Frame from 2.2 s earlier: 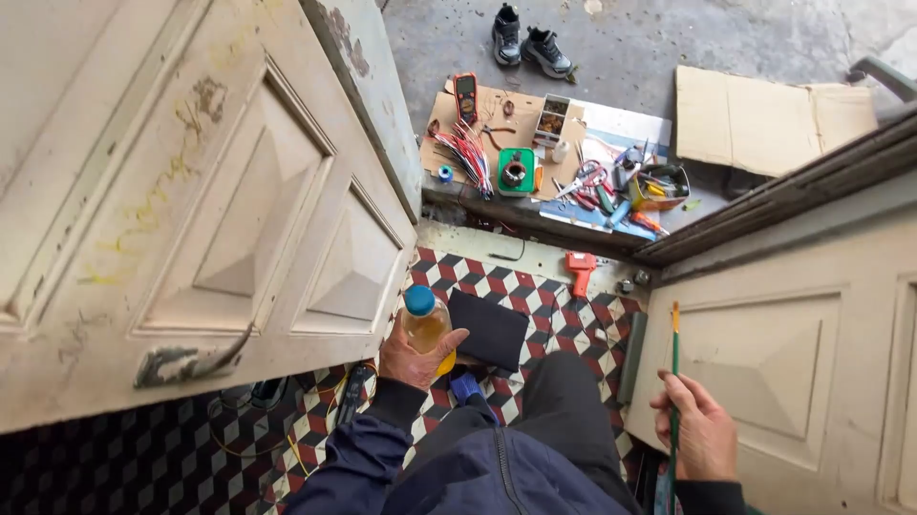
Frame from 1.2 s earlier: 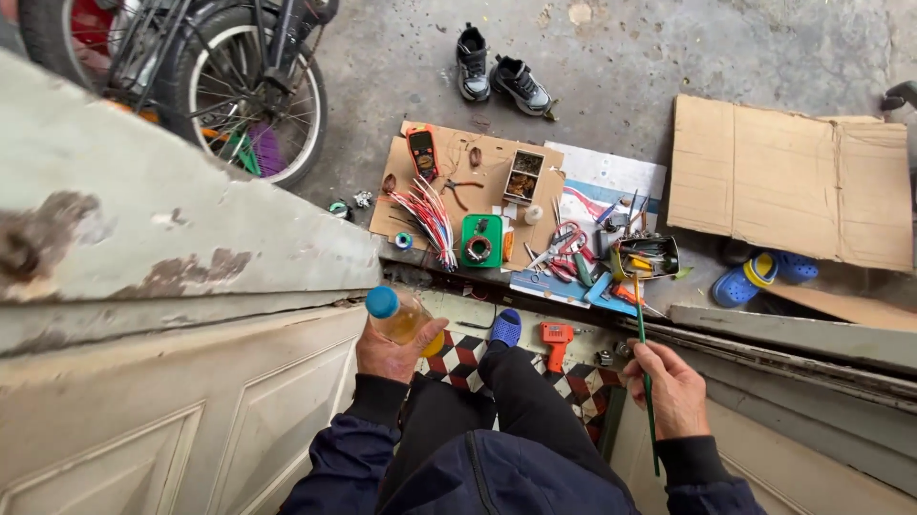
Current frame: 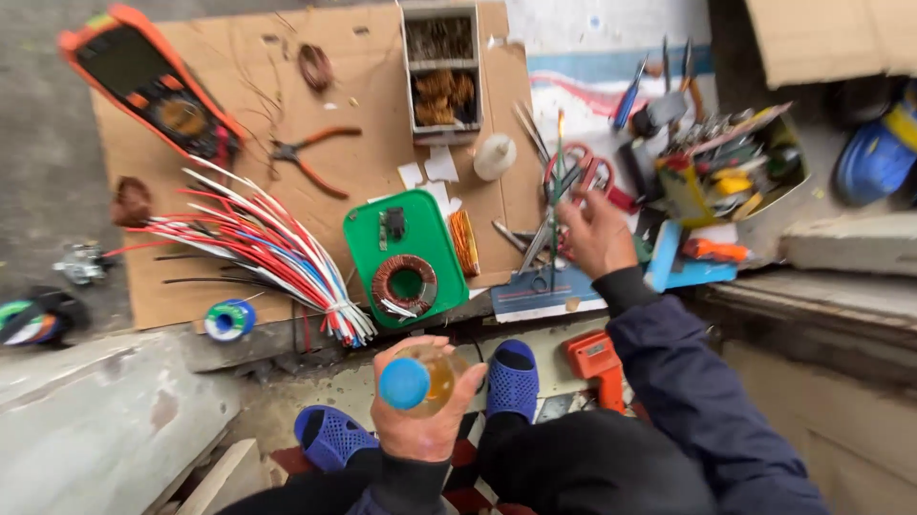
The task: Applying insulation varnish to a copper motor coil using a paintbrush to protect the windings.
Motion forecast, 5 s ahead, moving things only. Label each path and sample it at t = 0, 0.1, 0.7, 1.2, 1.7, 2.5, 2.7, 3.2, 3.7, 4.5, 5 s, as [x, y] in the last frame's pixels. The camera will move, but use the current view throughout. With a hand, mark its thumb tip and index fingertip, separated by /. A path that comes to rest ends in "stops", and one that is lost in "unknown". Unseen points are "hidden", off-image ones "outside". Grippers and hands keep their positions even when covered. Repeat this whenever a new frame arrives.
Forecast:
plastic bottle of amber varnish: [424, 381] [445, 364] [410, 384] [354, 443] [357, 467] [343, 446] [345, 441] [353, 418] [391, 381] [360, 385] [364, 427]
blue bottle cap: [404, 383] [428, 361] [368, 346] [304, 411] [304, 437] [294, 416] [300, 412] [301, 396] [345, 359] [314, 346] [320, 380]
green paintbrush: [555, 200] [486, 172] stops
plastic box with green lid: [404, 257] [404, 257] [404, 257] [404, 257] [404, 257] [362, 198] [357, 190] stops
bundle of red, white and black sleeving: [272, 250] [272, 250] [272, 250] [272, 250] [272, 250] [272, 250] [262, 272] [358, 323] outside hidden hidden
left hand: [483, 375]/[429, 344] [496, 365]/[449, 335] [450, 369]/[401, 350] [381, 431]/[335, 424] [377, 457]/[340, 450] [358, 437]/[325, 426] [361, 433]/[333, 426] [368, 413]/[334, 403] [414, 377]/[383, 368] [395, 372]/[334, 371] [395, 412]/[350, 394]
right hand: [565, 211]/[570, 196] [588, 199]/[589, 179] [631, 360]/[640, 340] [576, 241]/[570, 209] [424, 326]/[424, 327] [373, 254]/[379, 240] [328, 338]/[353, 285] [486, 396]/[462, 365] outside [588, 431]/[597, 409] [477, 279]/[475, 269]

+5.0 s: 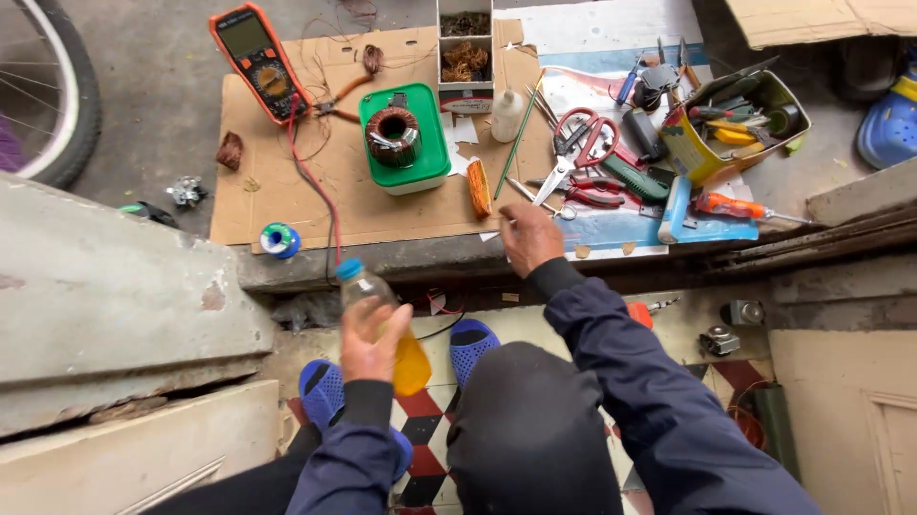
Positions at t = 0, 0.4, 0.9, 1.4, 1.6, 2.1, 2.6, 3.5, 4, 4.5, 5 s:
plastic bottle of amber varnish: [381, 328] [343, 347] [369, 327] [406, 303] [408, 311] [406, 312] [404, 311] [394, 315] [402, 319] stops
blue bottle cap: [350, 269] [298, 293] [353, 279] [415, 267] [416, 272] [415, 274] [412, 269] [399, 274] [411, 279] [410, 276] [411, 270]
red-handled pliers: [587, 190] [587, 190] [577, 192] [542, 248] [447, 277] [430, 276] [441, 274] [427, 282] [439, 299] [428, 256] [439, 297]
left hand: [411, 311]/[374, 300] [353, 329]/[327, 314] [400, 321]/[362, 310] [421, 312]/[396, 298] [421, 314]/[398, 304] [421, 315]/[400, 311] [413, 304]/[405, 309] [410, 329]/[382, 313] [410, 324]/[390, 302] [404, 314]/[402, 313] [397, 311]/[404, 312]
right hand: [502, 218]/[500, 211] [565, 213]/[564, 208] [589, 206]/[586, 180] [536, 273]/[536, 268] [444, 288]/[444, 278] [436, 292]/[449, 293] [434, 295]/[456, 298] [424, 296]/[443, 298] [440, 310]/[458, 311] [416, 276]/[426, 292] [431, 313]/[451, 314]

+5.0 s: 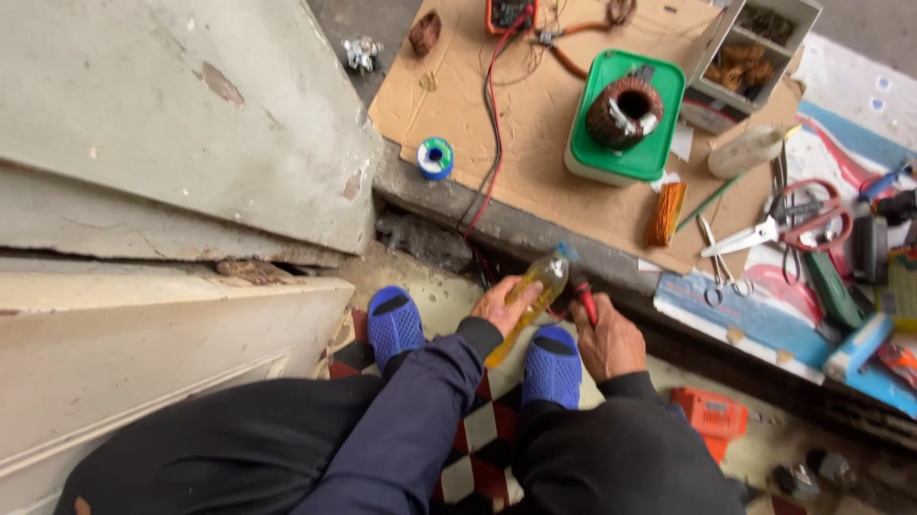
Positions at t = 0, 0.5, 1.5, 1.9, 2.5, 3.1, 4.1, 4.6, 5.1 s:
plastic bottle of amber varnish: [530, 300] [576, 315] [694, 390] [708, 404] [674, 363] [694, 363] [720, 398] [716, 425] [712, 385]
blue bottle cap: [566, 252] [624, 264] [801, 372] [828, 401] [817, 404] hidden hidden hidden [827, 374]
red-handled pliers: [585, 296] [638, 297] [792, 301] stops
left hand: [537, 287]/[527, 285] [592, 304]/[582, 293] [721, 415]/[695, 361] [728, 435]/[706, 379] [695, 360]/[708, 353] [690, 368]/[714, 341] [755, 445]/[748, 385] [771, 492]/[767, 409] [726, 436]/[707, 343]
right hand: [573, 309]/[586, 319] [707, 275]/[720, 266] [708, 309]/[708, 352] [748, 348]/[754, 405] [799, 428]/[806, 392] [844, 360]/[836, 352] [876, 366]/[883, 382] [900, 368]/[879, 348] [802, 393]/[838, 379]

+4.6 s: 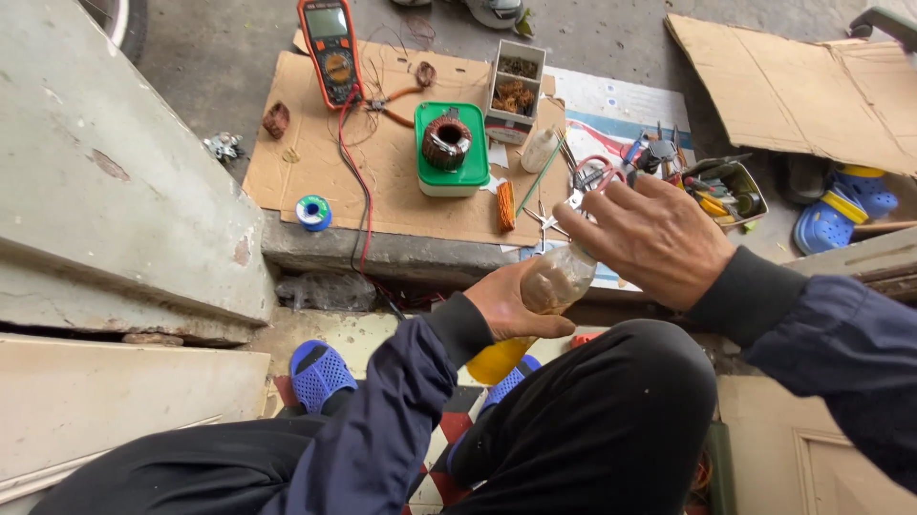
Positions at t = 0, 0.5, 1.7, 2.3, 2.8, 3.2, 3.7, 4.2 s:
plastic bottle of amber varnish: [533, 308] [519, 281] [429, 240] [307, 139] [270, 101] [313, 146] [406, 188] [386, 184]
blue bottle cap: hidden [559, 237] [605, 233] [610, 240] [605, 235] stops
green paintbrush: [542, 173] [542, 173] [542, 173] [542, 173] [542, 173] [542, 173] [545, 183] [664, 159]
left hand: [576, 335]/[567, 290] [548, 317]/[518, 262] [484, 242]/[439, 210] [348, 129]/[306, 105] [307, 96]/[264, 72] [355, 145]/[306, 126] [441, 202]/[410, 168] [422, 199]/[374, 174]
right hand: [597, 221]/[582, 214] [548, 251]/[571, 240] [593, 236]/[618, 209] [599, 249]/[625, 231] [573, 217]/[565, 224] [553, 185]/[553, 191] [539, 184]/[546, 196] [628, 197]/[636, 190]

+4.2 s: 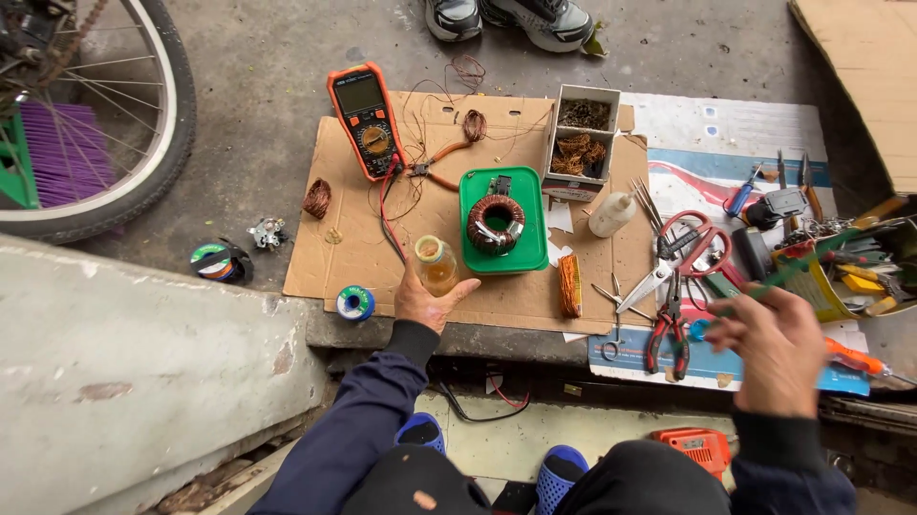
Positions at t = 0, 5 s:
plastic bottle of amber varnish: [436, 266] [333, 365]
green paintbrush: [802, 263] [724, 267]
left hand: [475, 284]/[422, 253] [371, 376]/[390, 385]
right hand: [742, 299]/[753, 284] [776, 323]/[756, 290]

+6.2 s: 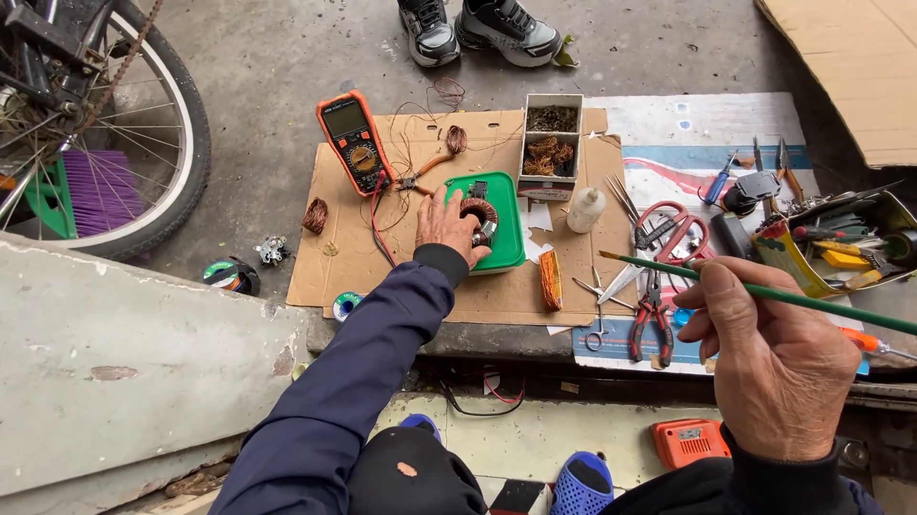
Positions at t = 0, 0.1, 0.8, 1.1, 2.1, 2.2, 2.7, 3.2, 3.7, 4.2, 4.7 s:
green paintbrush: [759, 290] [766, 292] [610, 326] [481, 486] [482, 493] [490, 463] [509, 447] [523, 446] outside outside outside
toroidal copper coil: [476, 222] [475, 221] [410, 308] [413, 436] [436, 463] [447, 446] [471, 406] [474, 413] [416, 479] [391, 480] [393, 484]
left hand: [484, 250]/[470, 229] [484, 248]/[472, 231] [419, 364]/[405, 327] outside/[412, 462] outside/[434, 482] [457, 505]/[427, 443] [451, 434]/[461, 396] [439, 437]/[471, 393] [379, 500]/[407, 463] [353, 508]/[382, 463] [352, 505]/[379, 461]
right hand: [707, 276]/[707, 263] [709, 275]/[707, 263] [584, 323]/[560, 333] [497, 433]/[438, 405] [459, 473]/[443, 434] [470, 453]/[454, 423] [473, 439]/[483, 383] [462, 475]/[507, 396] outside/[594, 477] outside/[565, 471] outside/[570, 485]

